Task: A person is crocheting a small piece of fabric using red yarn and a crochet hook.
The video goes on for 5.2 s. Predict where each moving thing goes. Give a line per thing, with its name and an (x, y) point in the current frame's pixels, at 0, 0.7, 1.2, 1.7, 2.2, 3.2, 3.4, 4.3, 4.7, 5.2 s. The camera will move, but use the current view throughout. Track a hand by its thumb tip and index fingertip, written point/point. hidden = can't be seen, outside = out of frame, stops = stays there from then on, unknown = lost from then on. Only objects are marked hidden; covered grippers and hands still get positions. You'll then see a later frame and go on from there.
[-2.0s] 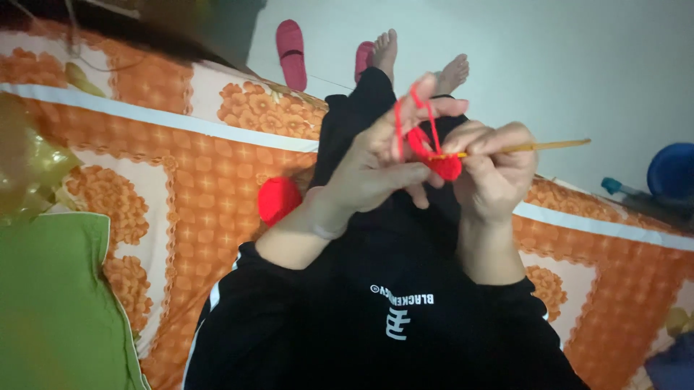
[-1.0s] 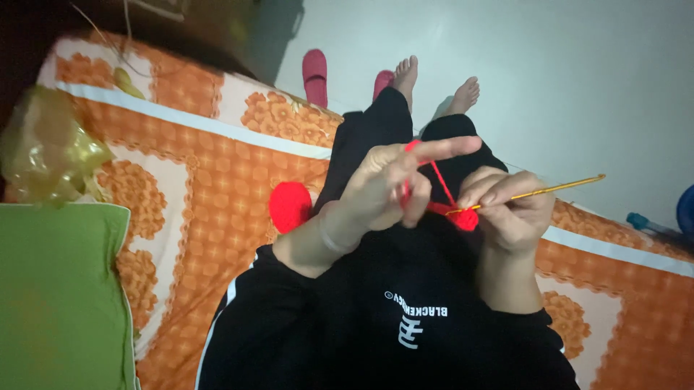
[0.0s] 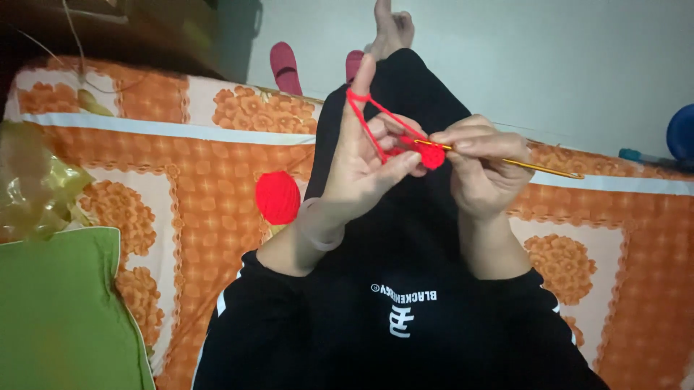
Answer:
gold crochet hook: (499, 159) (484, 146) (478, 163) (488, 174) (466, 157) (471, 188) (464, 180) (472, 185) (461, 174) (462, 176)
small red crocheted piece: (423, 155) (415, 156) (406, 159) (409, 167) (404, 166) (402, 163) (401, 162) (391, 157) (378, 148) (393, 150)
left hand: (417, 154)/(367, 66) (403, 152)/(370, 73) (414, 161)/(373, 98) (422, 175)/(385, 123) (412, 172)/(367, 113) (409, 169)/(366, 80) (409, 166)/(367, 80) (409, 165)/(368, 92) (411, 150)/(362, 131) (407, 161)/(349, 77)
right hand: (451, 150)/(460, 149) (451, 149)/(456, 146) (449, 161)/(457, 156) (455, 164)/(463, 164) (449, 157)/(453, 153) (436, 171)/(447, 172) (438, 170)/(446, 168) (432, 165)/(442, 169) (422, 153)/(439, 157) (429, 161)/(444, 162)

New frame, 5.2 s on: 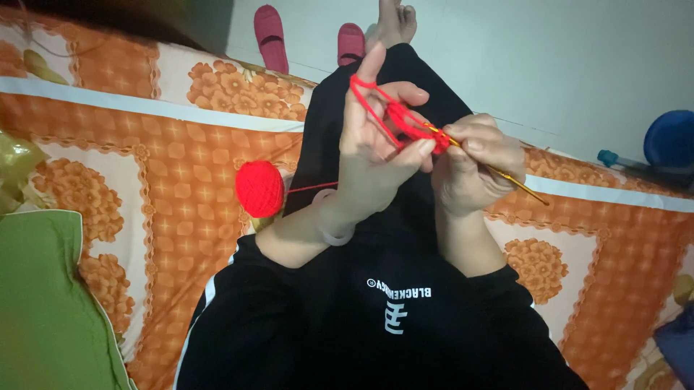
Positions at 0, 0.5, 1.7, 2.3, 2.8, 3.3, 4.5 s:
gold crochet hook: (486, 164) (475, 180) (504, 166) (504, 139) (480, 129) (485, 157) (481, 164)
small red crocheted piece: (419, 132) (419, 132) (415, 145) (409, 158) (412, 147) stops
left hand: (433, 144)/(380, 53) (431, 143)/(388, 58) (423, 152)/(398, 66) (413, 159)/(436, 84) (413, 153)/(425, 72) (432, 151)/(421, 85) (429, 154)/(411, 85)
right hand: (453, 146)/(469, 148) (453, 153)/(455, 150) (469, 156)/(478, 156) (465, 149)/(469, 147) (458, 143)/(460, 137) (455, 151)/(458, 147) (451, 150)/(454, 150)

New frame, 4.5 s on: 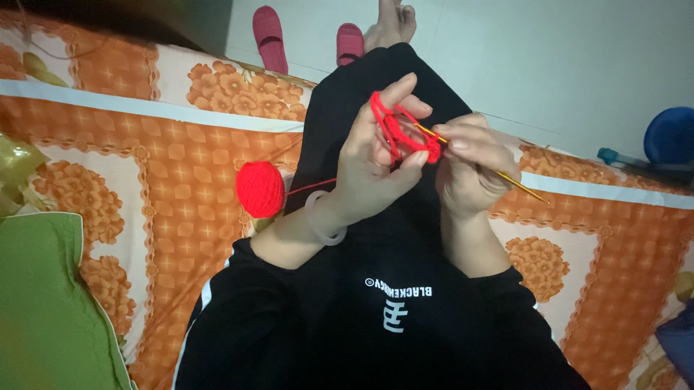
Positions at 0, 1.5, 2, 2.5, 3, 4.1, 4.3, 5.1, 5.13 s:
gold crochet hook: (479, 161) (489, 144) (497, 165) (496, 174) (489, 185) (488, 203) (487, 202) (491, 197) (492, 197)
left hand: (427, 152)/(408, 83) (425, 148)/(423, 110) (431, 150)/(425, 119) (422, 149)/(420, 117) (412, 141)/(415, 114) (411, 150)/(417, 131) (413, 149)/(417, 138) stops
right hand: (449, 148)/(453, 148) (462, 141)/(462, 138) (462, 149)/(466, 147) (460, 151)/(460, 154) (458, 156)/(452, 160) (461, 169)/(449, 183) (460, 168)/(448, 180) (457, 164)/(450, 172) (458, 163)/(451, 170)

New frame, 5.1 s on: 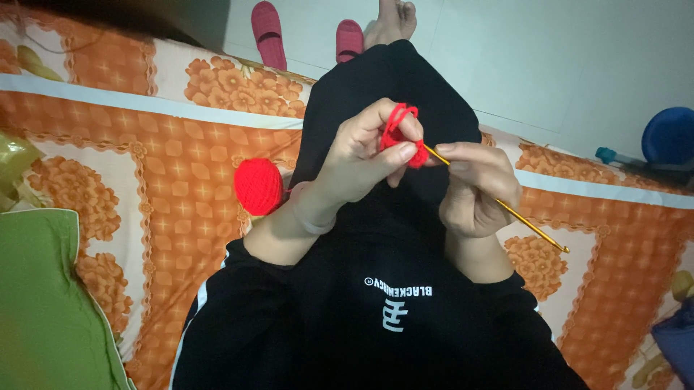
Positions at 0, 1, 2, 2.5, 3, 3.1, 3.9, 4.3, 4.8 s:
gold crochet hook: (493, 197) (489, 135) (484, 130) (462, 130) (482, 163) (479, 167) (494, 149) (489, 147) (494, 157)
small red crocheted piece: (408, 148) (413, 146) (415, 146) (415, 142) (417, 157) (418, 155) (438, 138) (430, 144) (427, 152)
left hand: (415, 150)/(422, 137) (424, 143)/(419, 138) (429, 146)/(420, 137) (428, 140)/(428, 121) (433, 167)/(435, 131) (435, 165)/(435, 126) (414, 143)/(412, 73) (429, 144)/(410, 67) (436, 156)/(428, 92)
right hand: (460, 163)/(453, 170) (473, 133)/(466, 133) (472, 133)/(461, 129) (456, 133)/(451, 128) (440, 156)/(456, 150) (434, 154)/(452, 153) (468, 142)/(478, 142) (467, 143)/(475, 142) (465, 147)/(474, 147)

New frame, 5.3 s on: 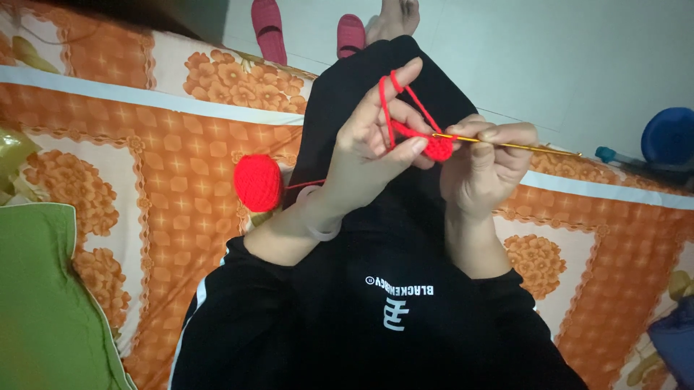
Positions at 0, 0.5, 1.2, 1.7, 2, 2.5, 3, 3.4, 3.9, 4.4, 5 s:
gold crochet hook: (506, 145) (517, 144) (496, 184) (490, 185) (474, 190) (462, 181) (516, 171) (518, 137) (500, 140) (482, 144) (483, 174)
small red crocheted piece: (429, 144) (422, 141) (415, 134) (405, 129) (417, 137) (422, 134) (426, 136) (428, 139) (436, 138) (428, 139) (423, 139)
left hand: (425, 140)/(412, 65) (420, 134)/(411, 68) (411, 131)/(410, 76) (416, 132)/(415, 120) (424, 131)/(399, 55) (430, 135)/(391, 60) (421, 132)/(402, 72) (423, 132)/(407, 72) (431, 138)/(420, 73) (441, 145)/(422, 69) (441, 147)/(415, 71)
right hand: (480, 141)/(485, 137) (480, 141)/(488, 135) (458, 154)/(463, 155) (455, 158)/(458, 154) (460, 174)/(457, 166) (443, 154)/(449, 151) (482, 147)/(481, 149) (489, 134)/(487, 130) (479, 139)/(477, 135) (470, 144)/(471, 139) (465, 161)/(465, 155)

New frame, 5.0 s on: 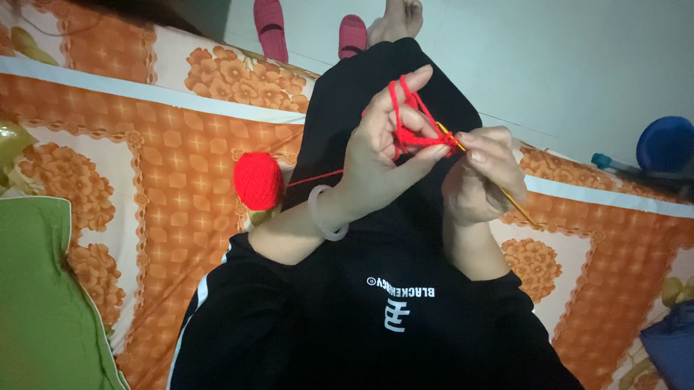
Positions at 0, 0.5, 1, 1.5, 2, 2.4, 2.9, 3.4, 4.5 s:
gold crochet hook: (489, 175) (482, 181) (482, 114) (484, 127) (495, 144) (499, 153) (518, 162) (486, 136) (480, 174)
small red crocheted piece: (429, 140) (408, 127) (388, 94) (428, 126) (421, 134) (419, 139) (413, 148) (416, 141) (421, 158)
left hand: (447, 148)/(424, 72) (440, 137)/(424, 82) (440, 119)/(444, 108) (438, 129)/(408, 62) (427, 138)/(408, 62) (425, 142)/(411, 67) (421, 146)/(441, 81) (424, 144)/(448, 89) (434, 162)/(444, 103)
right hand: (471, 163)/(471, 156) (457, 150)/(463, 148) (471, 108)/(470, 97) (473, 127)/(468, 120) (476, 141)/(478, 135) (478, 147)/(484, 146) (486, 152)/(485, 152) (469, 142)/(463, 140) (447, 158)/(462, 157)

